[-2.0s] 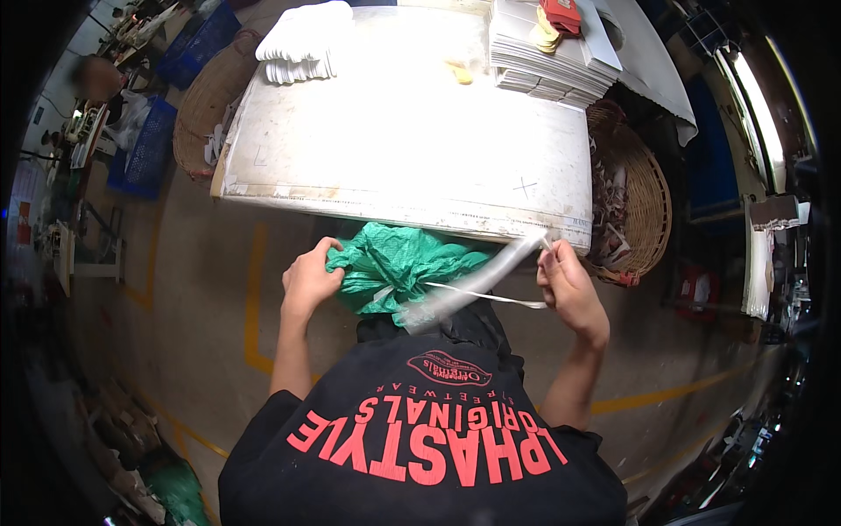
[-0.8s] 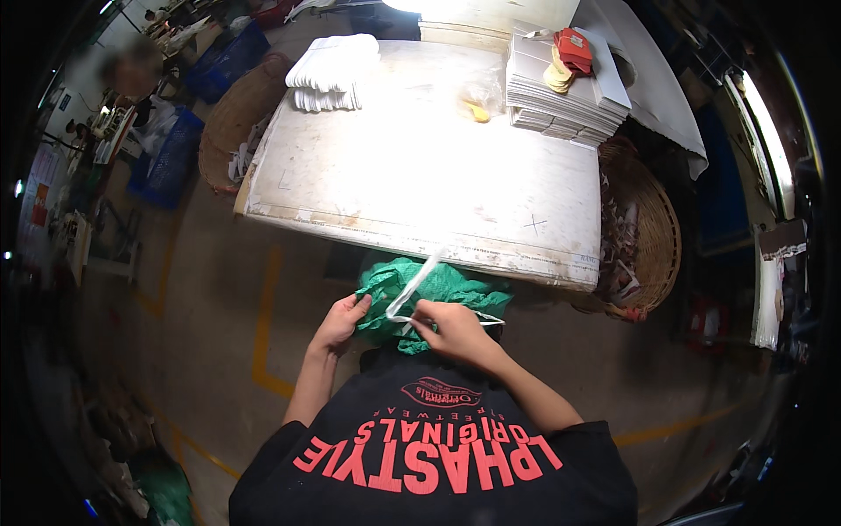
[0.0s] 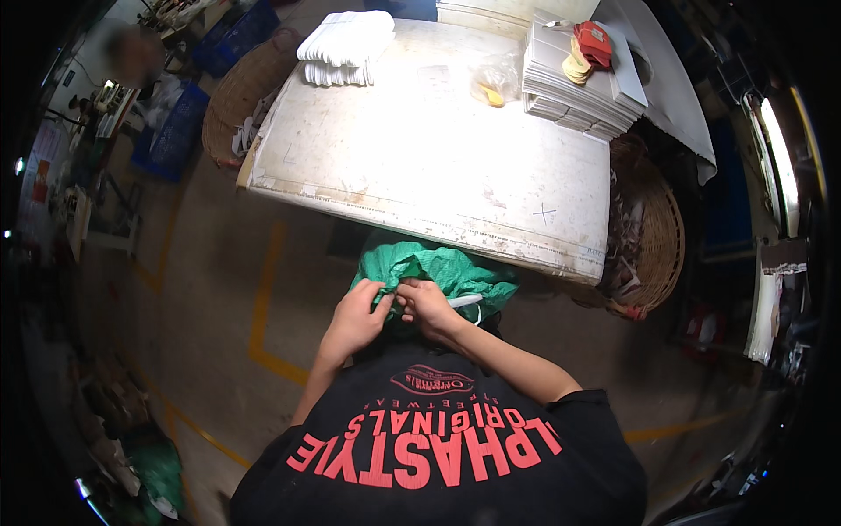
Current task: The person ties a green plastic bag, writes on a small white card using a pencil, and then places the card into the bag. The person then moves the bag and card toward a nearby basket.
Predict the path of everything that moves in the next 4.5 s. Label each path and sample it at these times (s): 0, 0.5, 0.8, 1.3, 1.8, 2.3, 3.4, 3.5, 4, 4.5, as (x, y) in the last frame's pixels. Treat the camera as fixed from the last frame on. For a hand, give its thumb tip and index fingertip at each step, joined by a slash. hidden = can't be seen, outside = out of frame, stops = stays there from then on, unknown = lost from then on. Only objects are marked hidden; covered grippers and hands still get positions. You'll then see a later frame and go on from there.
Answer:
green plastic bag: (438, 276) (441, 276) (439, 277) (423, 283) (423, 290) (412, 268) (433, 280) (435, 281) (430, 278) (424, 277)
white tying strap: (460, 301) (391, 289) (384, 280) (342, 248) (437, 207) (479, 241) (546, 294) (553, 294) (453, 278) (435, 286)
left hand: (390, 297)/(386, 287) (380, 285)/(376, 272) (379, 282)/(377, 285) (300, 233)/(309, 237) (376, 267)/(396, 276) (427, 275)/(409, 266) (432, 285)/(436, 294) (432, 286)/(437, 295) (422, 289)/(422, 289) (414, 288)/(415, 290)
right hand: (395, 287)/(394, 291) (408, 265)/(401, 291) (390, 274)/(389, 292) (435, 240)/(445, 240) (431, 227)/(423, 246) (476, 254)/(452, 275) (617, 259)/(602, 244) (638, 266)/(638, 254) (453, 288)/(467, 255) (445, 289)/(448, 279)

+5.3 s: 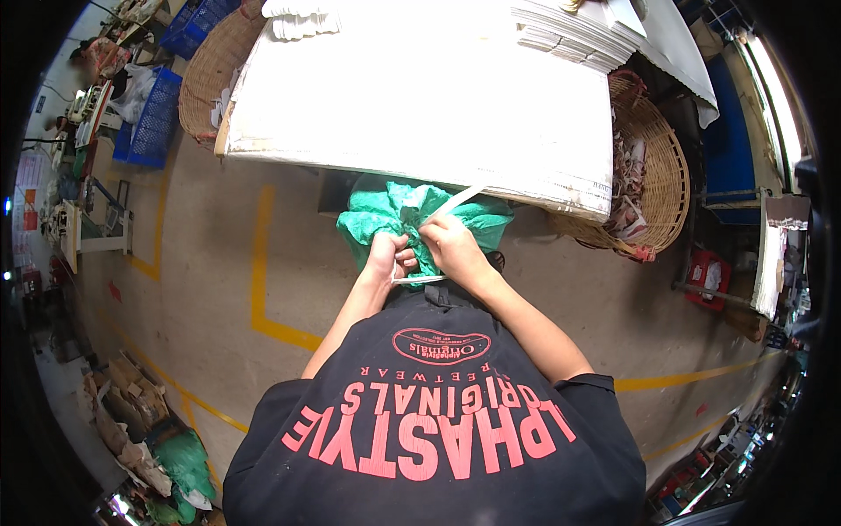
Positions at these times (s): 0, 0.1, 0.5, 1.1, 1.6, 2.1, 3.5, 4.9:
white tying strap: (436, 214) (437, 213) (440, 211) (452, 202) (455, 201) (456, 201) (439, 217) (233, 257)
left hand: (405, 235)/(407, 234) (406, 237)/(408, 237) (404, 236)/(405, 227) (418, 248)/(425, 236) (423, 248)/(433, 238) (430, 242)/(423, 245) (414, 222)/(412, 226) (410, 221)/(418, 238)
right hand: (424, 238)/(423, 234) (424, 243)/(422, 240) (430, 248)/(421, 241) (442, 244)/(436, 239) (439, 251)/(443, 234) (446, 225)/(445, 218) (473, 190)/(462, 199) (215, 222)/(247, 213)

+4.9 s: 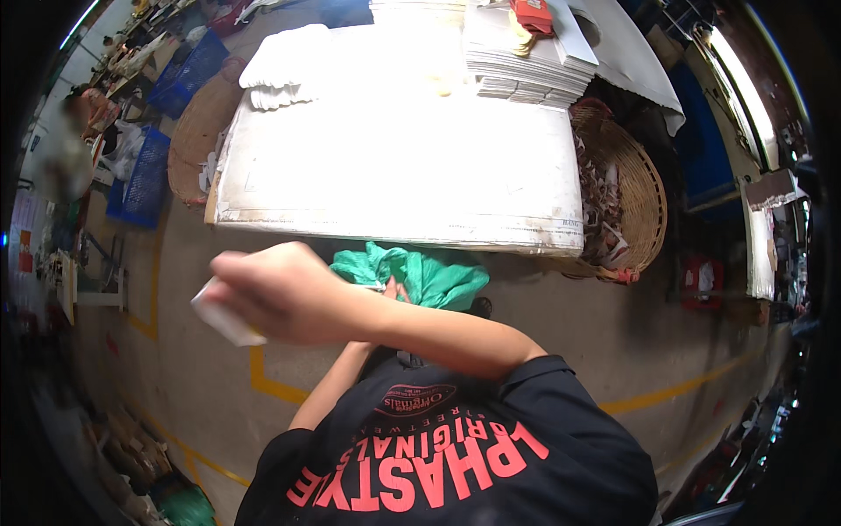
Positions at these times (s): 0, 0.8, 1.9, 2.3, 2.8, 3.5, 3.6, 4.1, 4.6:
green plastic bag: (414, 279) (462, 308) (532, 327) (518, 294) (514, 271) stops
white tying strap: (230, 322) (525, 334) (623, 329) (594, 262) (460, 174) stops
grey rectangular paper sheet: hidden hidden hidden hidden (405, 141) (435, 179) stops
left hand: (392, 280)/(402, 295) (464, 328)/(460, 339) (398, 323)/(405, 318) (400, 205)/(396, 187) (422, 206)/(426, 175) (430, 221)/(442, 193) (430, 221)/(443, 192) (431, 219)/(440, 194) (431, 218)/(439, 197)
right hand: (216, 300)/(242, 292) (511, 352)/(503, 362) (615, 274)/(595, 275) (585, 230)/(567, 227) (514, 333)/(519, 329) (505, 354)/(501, 352) (533, 364)/(532, 359) (494, 380)/(498, 378) (489, 391)/(492, 389)

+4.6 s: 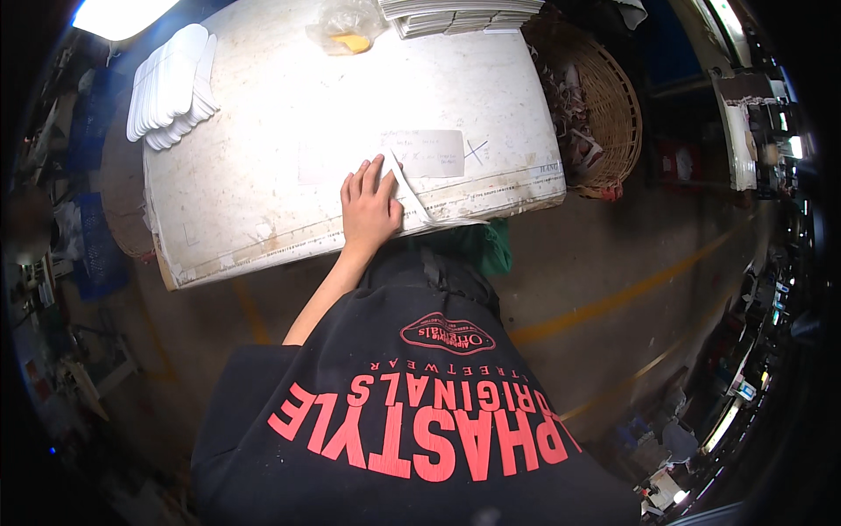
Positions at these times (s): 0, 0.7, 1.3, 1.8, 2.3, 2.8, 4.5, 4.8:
white tying strap: (413, 199) (413, 199) (413, 199) (413, 199) (439, 242) (332, 243) stops
small white card: hidden hidden hidden hidden (443, 221) (427, 185) (439, 179) (439, 179)
yellow pencil: hidden hidden hidden hidden (513, 265) (479, 219) (486, 195) (472, 190)
grey rectangular paper sheet: (381, 156) (381, 156) (389, 146) (405, 138) stops
left hand: (390, 201)/(392, 175) (388, 201)/(392, 172) (355, 181)/(347, 164) (355, 189)/(352, 158) (449, 219)/(441, 237) (414, 187)/(404, 205) (431, 219)/(427, 207) (430, 215)/(427, 203)
right hand: (496, 334)/(499, 331) (493, 343)/(495, 340) (491, 345)/(493, 343) (489, 352)/(490, 350) (465, 253)/(474, 250) (478, 228)/(475, 222) (459, 157)/(456, 174) (450, 153)/(445, 164)

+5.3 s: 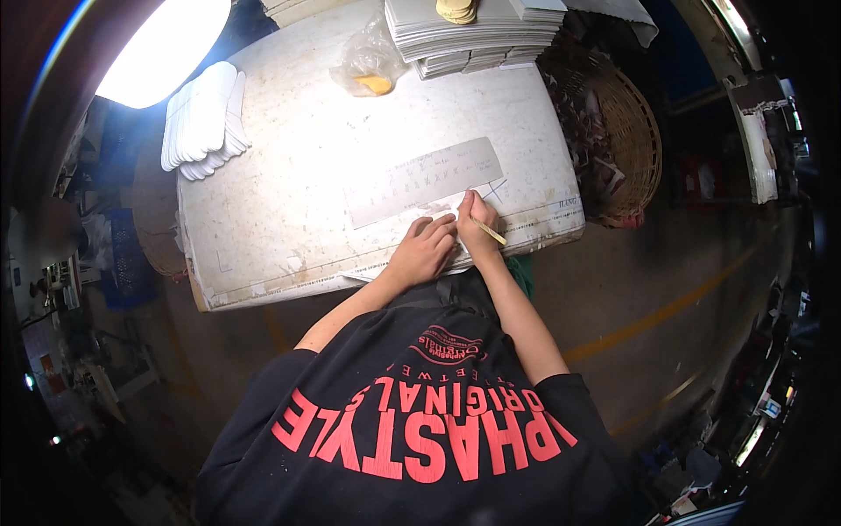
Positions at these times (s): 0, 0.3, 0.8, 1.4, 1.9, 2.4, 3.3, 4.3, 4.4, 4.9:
yellow pencil: (485, 227) (486, 227) (490, 226) (491, 228) (490, 225) (495, 235) (496, 234) (503, 243) (498, 241) (497, 238)
right hand: (465, 193)/(463, 199) (470, 191)/(467, 200) (473, 191)/(469, 201) (479, 189)/(472, 198) (483, 190)/(478, 199) (476, 199)/(471, 210) (477, 196)/(472, 203) (483, 203)/(477, 214) (479, 205)/(475, 214) (475, 203)/(472, 211)

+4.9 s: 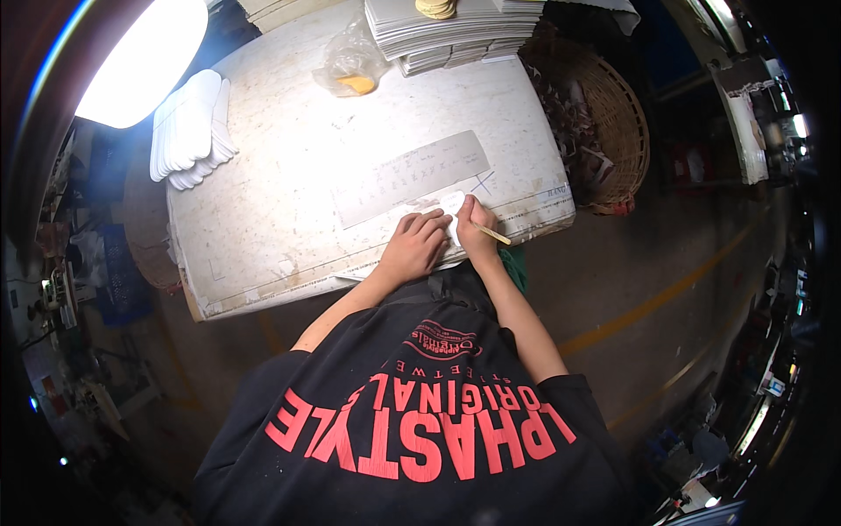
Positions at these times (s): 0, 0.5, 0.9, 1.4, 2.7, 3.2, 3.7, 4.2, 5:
yellow pencil: (488, 230) (486, 234) (489, 234) (488, 238) (487, 236) (497, 230) (487, 234) (488, 233) (503, 238)

